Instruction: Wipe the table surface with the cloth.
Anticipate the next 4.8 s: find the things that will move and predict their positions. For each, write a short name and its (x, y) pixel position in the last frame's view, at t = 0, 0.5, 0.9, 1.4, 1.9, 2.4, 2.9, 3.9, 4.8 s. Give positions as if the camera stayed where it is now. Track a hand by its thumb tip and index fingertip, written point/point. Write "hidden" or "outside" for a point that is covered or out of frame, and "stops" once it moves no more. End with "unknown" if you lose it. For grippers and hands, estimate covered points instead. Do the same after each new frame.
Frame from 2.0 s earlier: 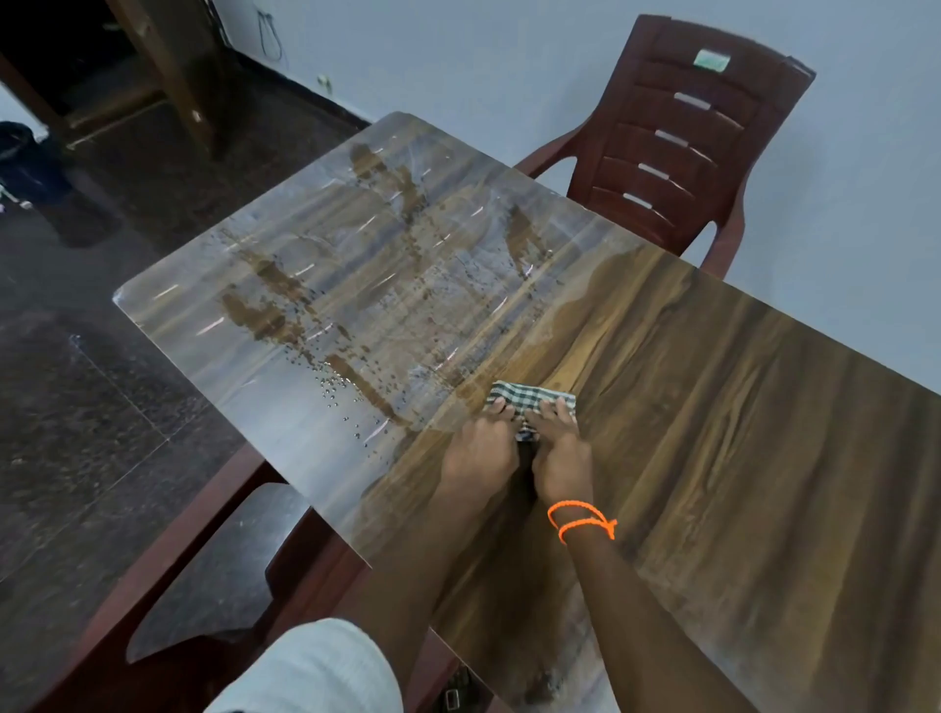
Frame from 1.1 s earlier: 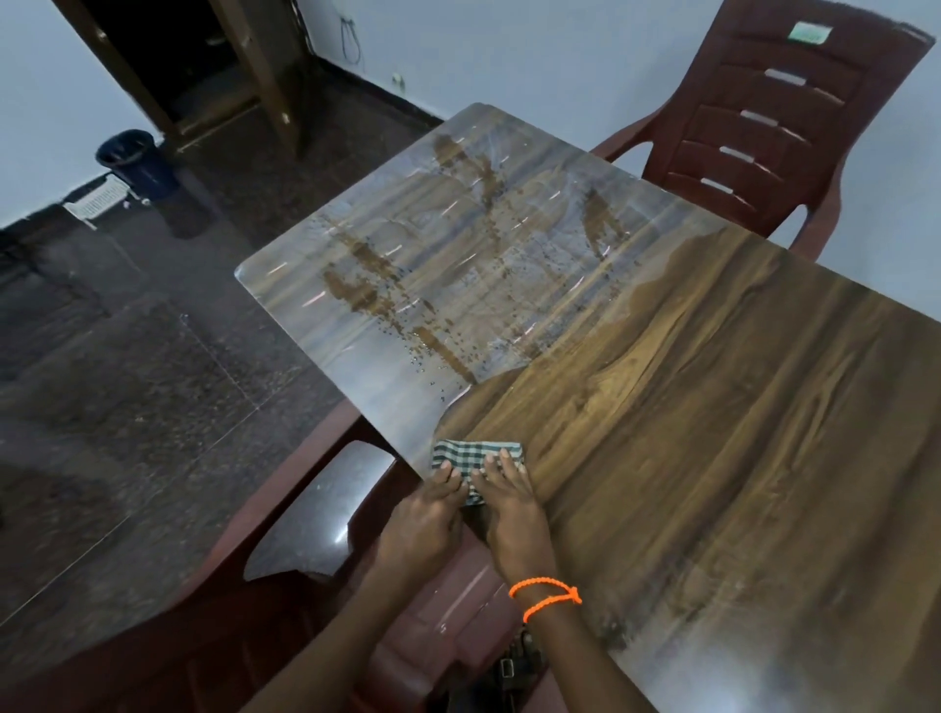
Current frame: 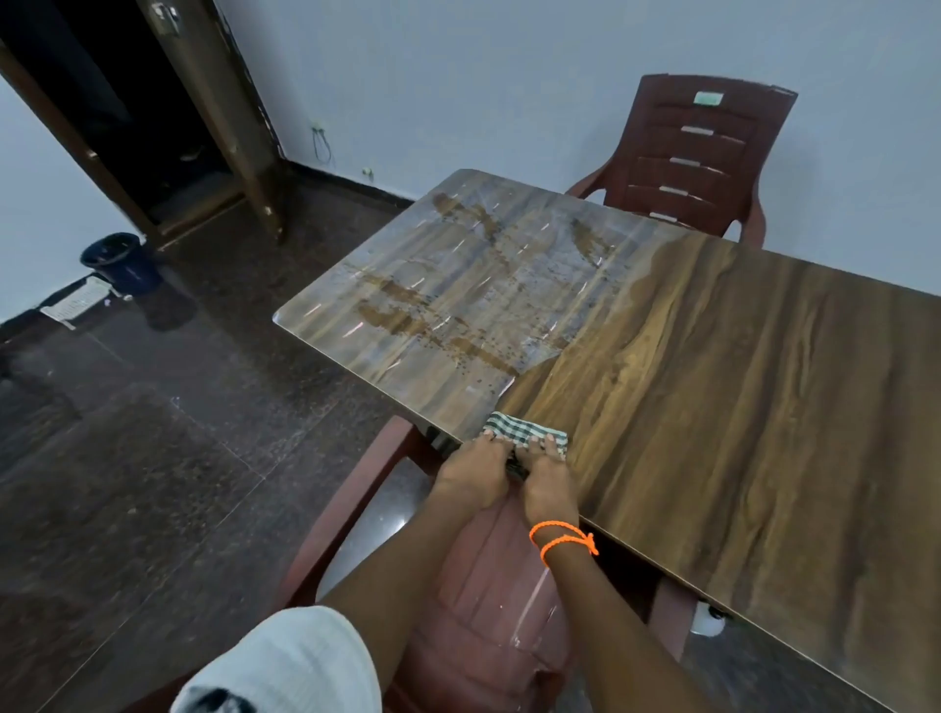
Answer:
green and white checkered cloth: (525, 437) (471, 416) (473, 412) (495, 401) (460, 414) (483, 379) (499, 396) (530, 346) (533, 323)
left hand: (499, 466)/(508, 451) (438, 429)/(454, 426) (436, 422)/(455, 420) (465, 400)/(488, 398) (387, 441)/(418, 436) (437, 378)/(468, 383) (455, 398)/(493, 383) (486, 347)/(514, 347) (498, 326)/(512, 327)
right hand: (532, 465)/(516, 446) (469, 459)/(464, 430) (464, 455)/(465, 436) (474, 431)/(483, 408) (442, 439)/(449, 418) (459, 397)/(470, 390) (482, 423)/(493, 409) (509, 363)/(520, 358) (520, 343)/(526, 335)

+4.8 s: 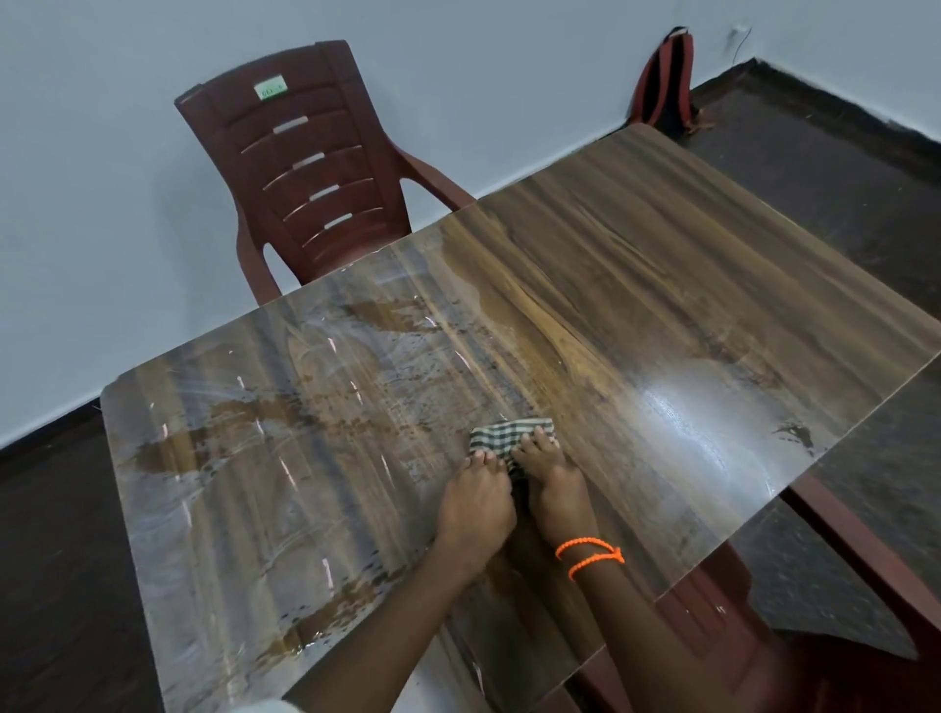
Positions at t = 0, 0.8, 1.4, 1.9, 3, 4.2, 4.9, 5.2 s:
green and white checkered cloth: (512, 440) (487, 407) (510, 356) (516, 375) (466, 309) (458, 309) (434, 296) (432, 250)
left hand: (503, 486)/(500, 467) (477, 452)/(484, 411) (500, 386)/(506, 358) (520, 420)/(515, 377) (460, 345)/(461, 323) (457, 341)/(455, 311) (430, 326)/(433, 303) (427, 273)/(426, 259)
right hand: (532, 469)/(513, 455) (507, 437)/(490, 423) (532, 380)/(514, 365) (542, 399)/(525, 382) (491, 325)/(471, 313) (487, 332)/(467, 313) (465, 315)/(443, 301) (458, 272)/(440, 257)

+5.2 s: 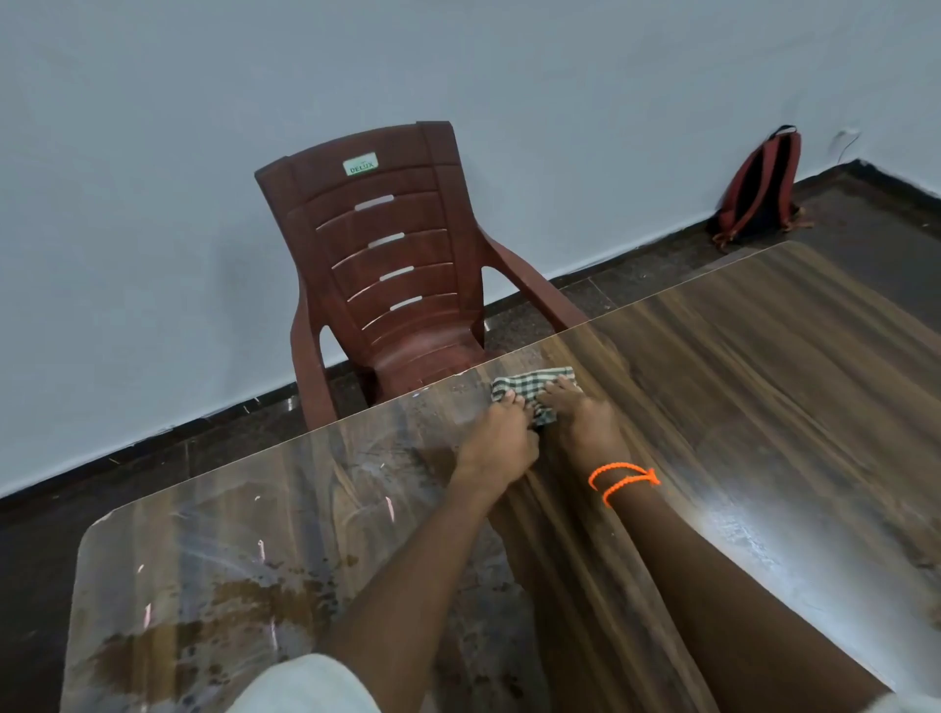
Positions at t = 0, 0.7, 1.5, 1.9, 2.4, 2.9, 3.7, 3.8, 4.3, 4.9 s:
green and white checkered cloth: (532, 391) (544, 358) (425, 407) (471, 423) (363, 439) (397, 427) (428, 470) (407, 478) (461, 519) (457, 619)
left hand: (526, 428)/(523, 402) (548, 396)/(536, 374) (419, 462)/(421, 424) (463, 469)/(459, 436) (350, 503)/(358, 457) (384, 487)/(388, 434) (411, 541)/(418, 480) (390, 554)/(399, 494) (450, 598)/(456, 542) outside/(462, 658)
right hand: (562, 422)/(540, 398) (582, 378)/(556, 360) (460, 432)/(432, 412) (502, 454)/(477, 432) (391, 465)/(371, 449) (430, 449)/(405, 434) (465, 492)/(439, 474) (443, 500)/(416, 481) (500, 546)/(474, 525) (499, 662)/(468, 626)

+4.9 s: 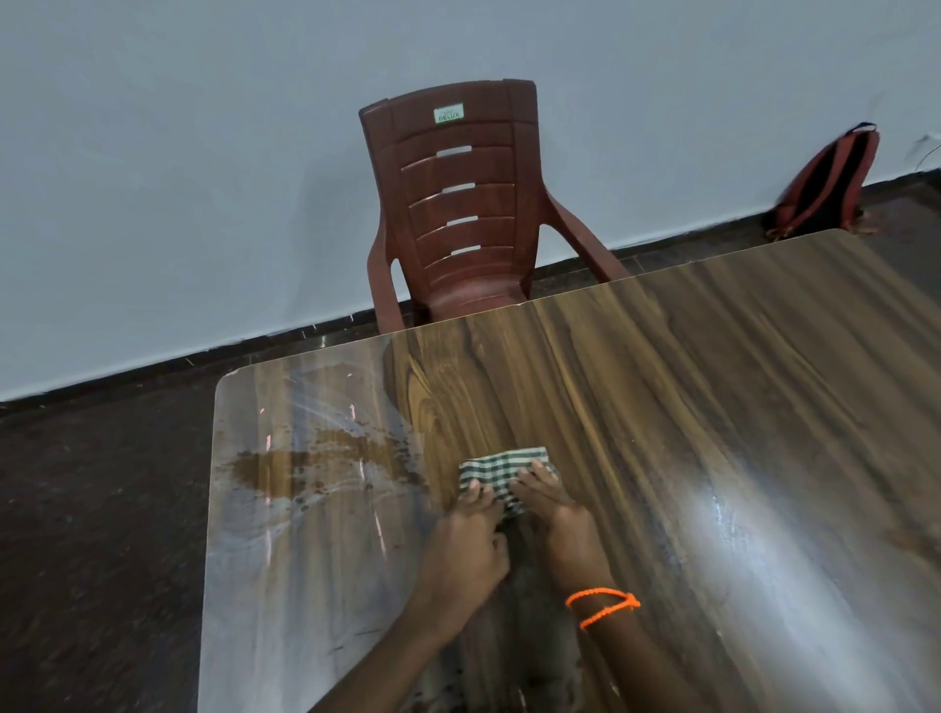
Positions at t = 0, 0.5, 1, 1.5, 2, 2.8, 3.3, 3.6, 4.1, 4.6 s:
green and white checkered cloth: (504, 476) (487, 474) (515, 480) (542, 547) (510, 595) (542, 690) (561, 678) outside outside outside
left hand: (493, 537)/(505, 504) (472, 530)/(481, 505) (501, 530)/(505, 513) (530, 612)/(539, 585) (484, 672)/(500, 645) outside/(532, 699) outside/(543, 682) outside outside outside
right hand: (532, 513)/(511, 484) (511, 510)/(490, 485) (541, 513)/(520, 489) (582, 593)/(552, 557) (536, 646)/(515, 611) outside/(548, 712) outside/(559, 699) outside outside outside

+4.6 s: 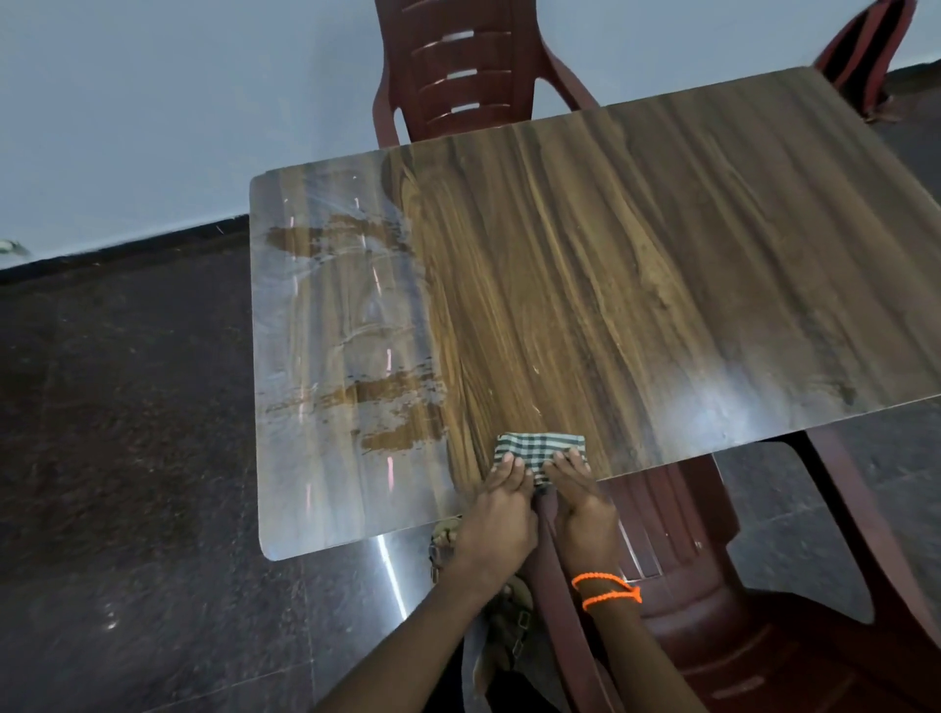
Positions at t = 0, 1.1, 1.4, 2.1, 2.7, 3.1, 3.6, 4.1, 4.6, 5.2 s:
green and white checkered cloth: (540, 454) (428, 470) (454, 474) (424, 483) (394, 438) (435, 398) (401, 411) (393, 346) (432, 343) (398, 348)
left hand: (525, 512)/(524, 470) (418, 535)/(415, 498) (448, 537)/(443, 498) (420, 554)/(417, 517) (381, 491)/(388, 479) (427, 446)/(429, 415) (391, 473)/(395, 435) (377, 388)/(384, 362) (413, 374)/(419, 372) (382, 382)/(392, 370)
right hand: (566, 495)/(547, 466) (453, 509)/(433, 478) (490, 509)/(466, 482) (456, 517)/(430, 493) (421, 470)/(398, 455) (461, 428)/(442, 407) (422, 444)/(407, 425) (410, 374)/(395, 356) (452, 377)/(437, 351) (415, 381)/(400, 357)

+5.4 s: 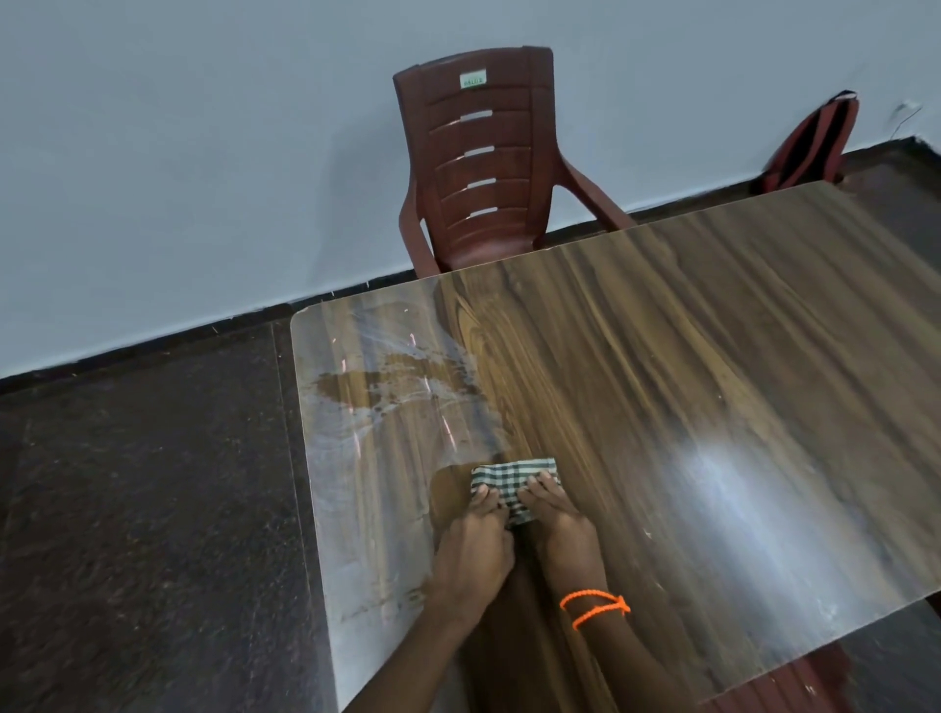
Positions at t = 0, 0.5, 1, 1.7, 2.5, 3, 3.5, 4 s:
green and white checkered cloth: (515, 485) (468, 463) (470, 412) (471, 386) (459, 351) (458, 367) (415, 332) (445, 302)
left hand: (502, 527)/(507, 511) (466, 511)/(467, 503) (459, 450)/(462, 445) (457, 417)/(458, 420) (449, 380)/(446, 383) (457, 404)/(458, 394) (407, 366)/(408, 360) (442, 323)/(437, 322)
right hand: (536, 524)/(519, 495) (490, 497)/(472, 477) (497, 442)/(478, 421) (499, 415)/(478, 396) (487, 376)/(467, 360) (492, 393)/(466, 373) (440, 354)/(420, 339) (470, 325)/(452, 308)

